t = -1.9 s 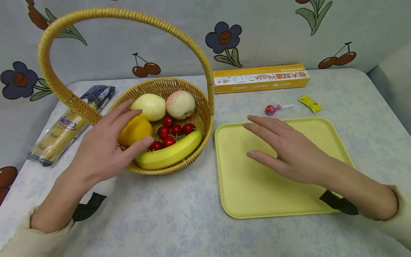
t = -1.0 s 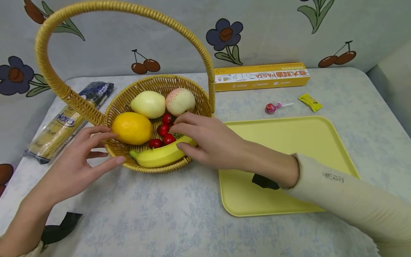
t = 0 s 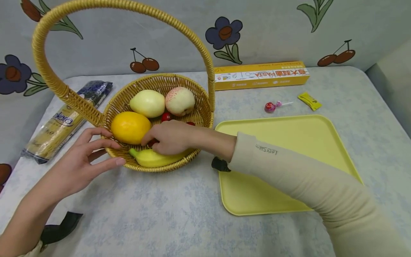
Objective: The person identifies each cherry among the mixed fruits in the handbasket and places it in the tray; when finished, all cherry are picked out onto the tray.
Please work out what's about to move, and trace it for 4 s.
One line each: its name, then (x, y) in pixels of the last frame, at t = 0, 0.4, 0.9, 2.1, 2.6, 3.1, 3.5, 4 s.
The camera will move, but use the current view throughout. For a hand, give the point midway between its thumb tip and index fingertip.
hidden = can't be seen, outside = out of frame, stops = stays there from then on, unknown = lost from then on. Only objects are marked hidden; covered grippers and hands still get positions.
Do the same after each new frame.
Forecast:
dark red cherry: (153, 143) (154, 143) (153, 140) (192, 132) (230, 133) (243, 139) stops
left hand: (123, 155) (123, 156) (123, 156) (127, 161) (129, 162) (126, 159) (124, 160) (124, 161)
right hand: (149, 146) (153, 144) (152, 145) (186, 136) (226, 138) (242, 141) (243, 143) (243, 139)

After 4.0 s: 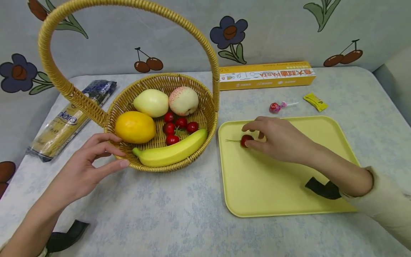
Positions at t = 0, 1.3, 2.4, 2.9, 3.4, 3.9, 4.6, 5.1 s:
dark red cherry: (193, 128) hidden (183, 131) (183, 132) (184, 130) (190, 134) (243, 145) (262, 140)
right hand: (247, 140) (181, 129) (177, 133) (178, 137) (179, 133) (186, 140) (242, 150) (262, 146)

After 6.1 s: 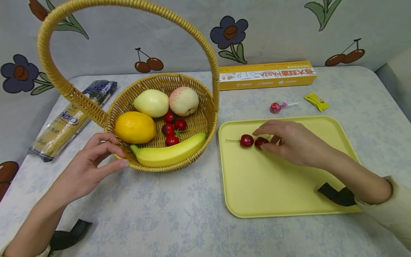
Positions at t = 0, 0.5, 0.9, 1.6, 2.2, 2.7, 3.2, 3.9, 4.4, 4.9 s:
dark red cherry: (180, 125) (180, 125) (180, 125) (180, 125) (177, 127) (178, 132) (176, 130) (178, 126) (206, 135) (251, 128)
right hand: (261, 143) (260, 140) (240, 136) (176, 128) (177, 133) (179, 135) (179, 133) (176, 127) (202, 137) (248, 130)

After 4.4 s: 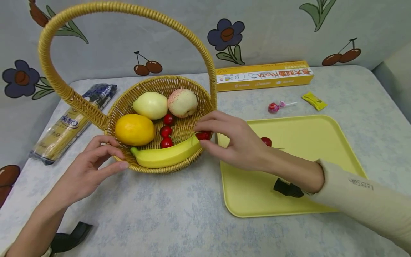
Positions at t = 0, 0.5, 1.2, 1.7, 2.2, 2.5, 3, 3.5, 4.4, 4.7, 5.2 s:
dark red cherry: (204, 135) (248, 127) (278, 142) (277, 142) (277, 141) (275, 138) stops
right hand: (200, 137) (245, 130) (278, 145) (278, 142) (277, 143) (280, 138) (257, 140) (203, 143) (160, 137) (162, 144) (164, 142)

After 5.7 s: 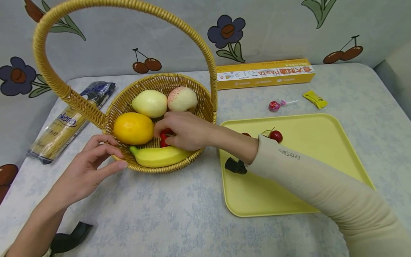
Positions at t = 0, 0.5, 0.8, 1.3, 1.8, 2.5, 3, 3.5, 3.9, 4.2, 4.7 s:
bright red cherry: (166, 133) (163, 131) (163, 130) (180, 128) (218, 135) (284, 131) (293, 138) (290, 139) (294, 137) stops
right hand: (164, 140) (159, 134) (160, 133) (177, 130) (216, 138) (283, 134) (292, 137) (293, 137) (295, 132) (283, 132) (230, 132)

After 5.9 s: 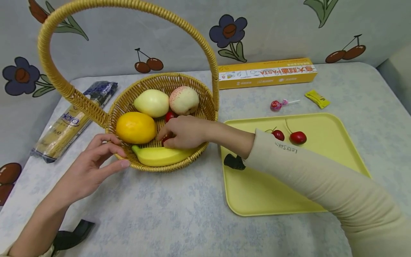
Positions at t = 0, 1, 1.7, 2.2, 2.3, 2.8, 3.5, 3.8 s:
bright red cherry: (166, 140) (171, 140) (166, 133) (166, 127) (168, 127) (190, 138) (244, 138) (258, 145)
right hand: (163, 145) (168, 150) (162, 138) (161, 130) (162, 129) (187, 142) (244, 143) (257, 147)

